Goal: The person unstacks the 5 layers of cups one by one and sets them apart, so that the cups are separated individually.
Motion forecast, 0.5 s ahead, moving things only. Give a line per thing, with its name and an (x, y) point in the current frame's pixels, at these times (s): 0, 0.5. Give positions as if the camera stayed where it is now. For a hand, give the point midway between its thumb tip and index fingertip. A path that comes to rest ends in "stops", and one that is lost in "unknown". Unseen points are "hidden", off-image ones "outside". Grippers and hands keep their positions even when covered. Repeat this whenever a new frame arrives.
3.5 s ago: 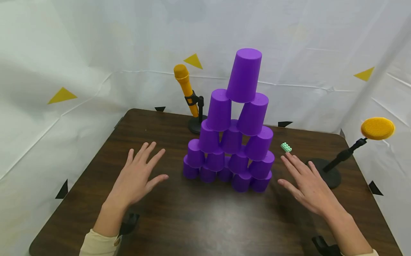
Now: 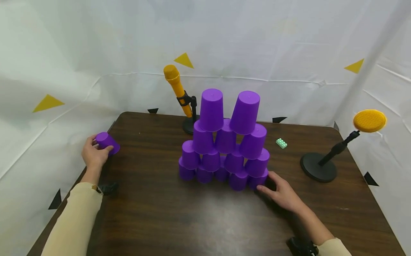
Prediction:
left hand: (110, 140) (101, 119)

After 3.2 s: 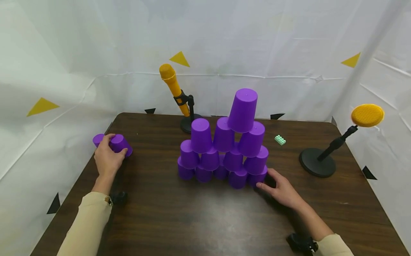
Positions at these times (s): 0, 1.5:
left hand: (126, 141) (195, 106)

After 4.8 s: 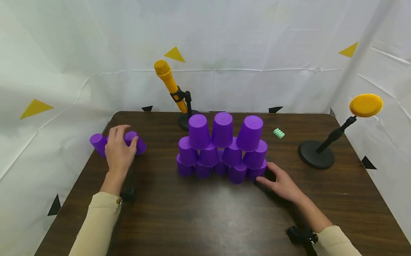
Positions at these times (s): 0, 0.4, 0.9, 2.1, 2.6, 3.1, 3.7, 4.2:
purple plastic cup: (200, 132) (200, 132) (200, 131) (154, 140) stops
left hand: (139, 131) (178, 122) (203, 130) (158, 136) (159, 138) (158, 138) (182, 121) (225, 128)

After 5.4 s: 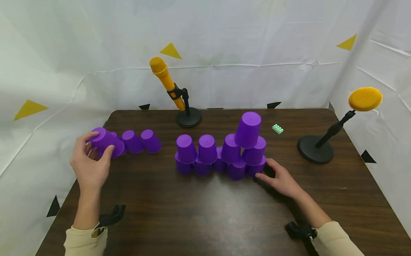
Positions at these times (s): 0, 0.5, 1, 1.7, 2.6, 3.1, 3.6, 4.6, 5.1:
purple plastic cup: (105, 142) (92, 160) (93, 161) (91, 157) stops
purple plastic cup: (248, 129) (248, 129) (248, 129) (248, 129) (249, 128) (248, 128) (202, 126) (114, 156) (115, 157)
left hand: (112, 139) (95, 155) (97, 157) (98, 138) (251, 128) (253, 127) (204, 126) (119, 152) (118, 154)

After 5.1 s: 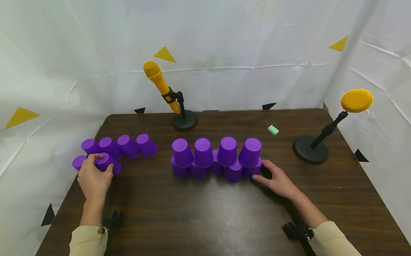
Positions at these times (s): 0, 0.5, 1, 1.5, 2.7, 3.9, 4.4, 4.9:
purple plastic cup: (182, 153) (182, 153) (182, 153) (183, 153) (126, 156) (126, 162) stops
left hand: (113, 159) (111, 159) (127, 148) (185, 150) (131, 151) (129, 157) (143, 146) (203, 150)

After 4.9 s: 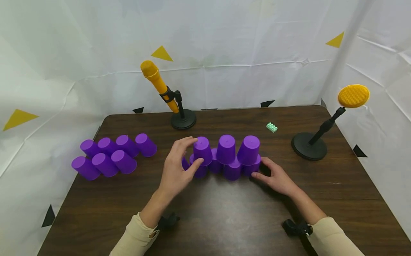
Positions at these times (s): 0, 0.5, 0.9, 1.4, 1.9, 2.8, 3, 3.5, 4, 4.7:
purple plastic cup: (202, 151) (202, 151) (165, 142) (143, 156) (143, 158) stops
purple plastic cup: (226, 149) (226, 149) (226, 149) (226, 149) (226, 149) (226, 149) (226, 149) (226, 149) (226, 148) (216, 148)
left hand: (201, 149) (205, 149) (169, 140) (148, 151) (149, 153) (147, 154) (146, 149) (205, 147) (231, 147) (218, 147)

